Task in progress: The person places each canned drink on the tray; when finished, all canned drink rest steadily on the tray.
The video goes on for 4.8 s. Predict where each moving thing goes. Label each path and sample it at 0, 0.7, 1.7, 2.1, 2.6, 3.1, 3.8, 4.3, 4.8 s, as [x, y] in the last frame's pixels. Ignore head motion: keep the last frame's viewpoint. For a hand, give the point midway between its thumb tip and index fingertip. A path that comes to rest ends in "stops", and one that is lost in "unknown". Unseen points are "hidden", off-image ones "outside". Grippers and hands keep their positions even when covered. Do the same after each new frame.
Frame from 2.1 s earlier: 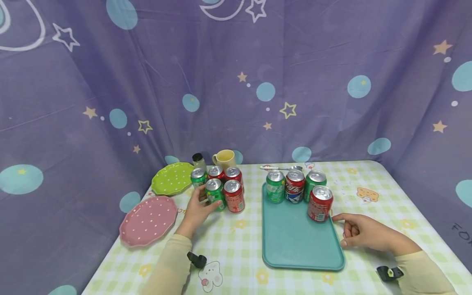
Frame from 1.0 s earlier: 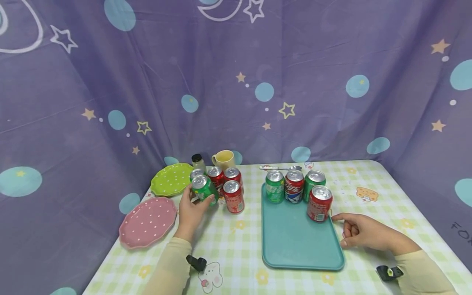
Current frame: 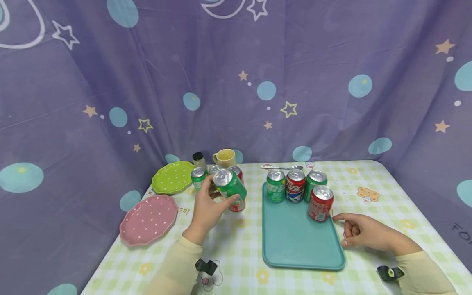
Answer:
green soda can: [230, 186] [273, 197] [297, 201] stops
red cola can: [237, 204] [237, 204] [237, 204] [237, 204] [237, 204] [237, 204] [235, 195] [235, 195] [241, 195]
left hand: [226, 186] [268, 195] [292, 199] [293, 198] [293, 198] [259, 185] [229, 189] [230, 192] [237, 191]

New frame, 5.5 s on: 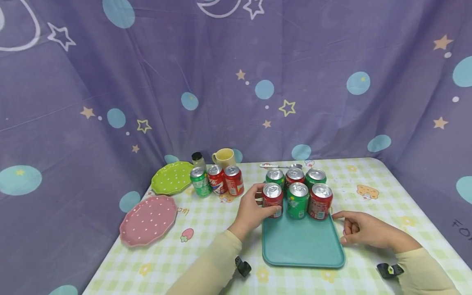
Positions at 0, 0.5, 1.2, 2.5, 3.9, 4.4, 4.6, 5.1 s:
green soda can: [200, 182] [200, 182] [200, 182] [200, 181] [182, 170] [176, 160] [180, 157] [213, 162]
left hand: [269, 195] [271, 194] [262, 183] [191, 178] [176, 169] [170, 160] [174, 157] [208, 162]

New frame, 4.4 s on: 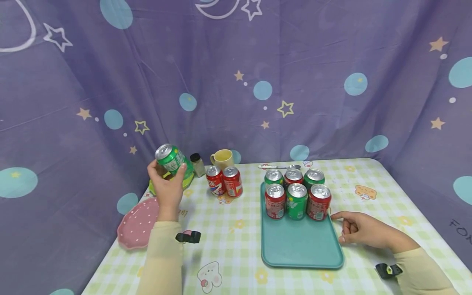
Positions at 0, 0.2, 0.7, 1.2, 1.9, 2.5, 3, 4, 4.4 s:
green soda can: [174, 161] [178, 158] [212, 163] [262, 186] [296, 213] [316, 220] [323, 224] stops
left hand: [168, 161] [172, 159] [207, 163] [257, 186] [293, 213] [312, 218] [319, 220] [319, 219] [315, 214]

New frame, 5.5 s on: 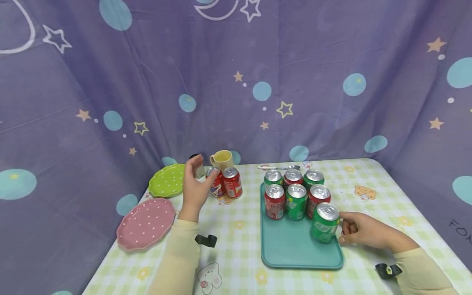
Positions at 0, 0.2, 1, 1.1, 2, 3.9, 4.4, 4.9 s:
red cola can with cartoon print: [216, 183] [216, 183] [214, 181] [214, 181] [214, 181] [200, 160] [251, 182] [294, 217]
left hand: [204, 164] [197, 167] [209, 180] [209, 181] [209, 181] [194, 159] [249, 181] [292, 217]

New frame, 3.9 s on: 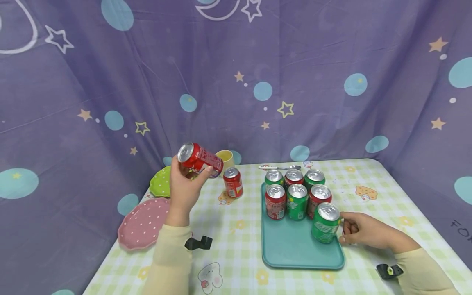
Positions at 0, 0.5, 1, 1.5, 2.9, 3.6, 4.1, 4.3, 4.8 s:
red cola can with cartoon print: [201, 160] [252, 182] [295, 217] [300, 224] stops
left hand: [195, 159] [249, 181] [293, 217] [297, 222] [295, 218] [254, 181] [223, 174] [222, 176] [229, 180]

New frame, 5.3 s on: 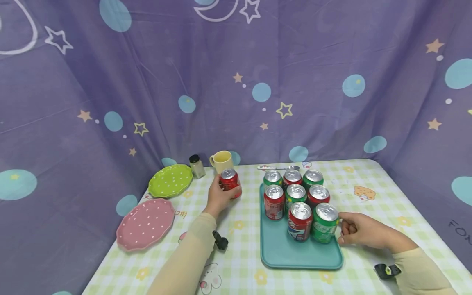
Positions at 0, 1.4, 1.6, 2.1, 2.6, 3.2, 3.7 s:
red cola can: [230, 184] [263, 218] [269, 221] [275, 221] stops
left hand: [228, 180] [261, 216] [266, 218] [269, 218] [270, 219] [271, 219] [258, 212]

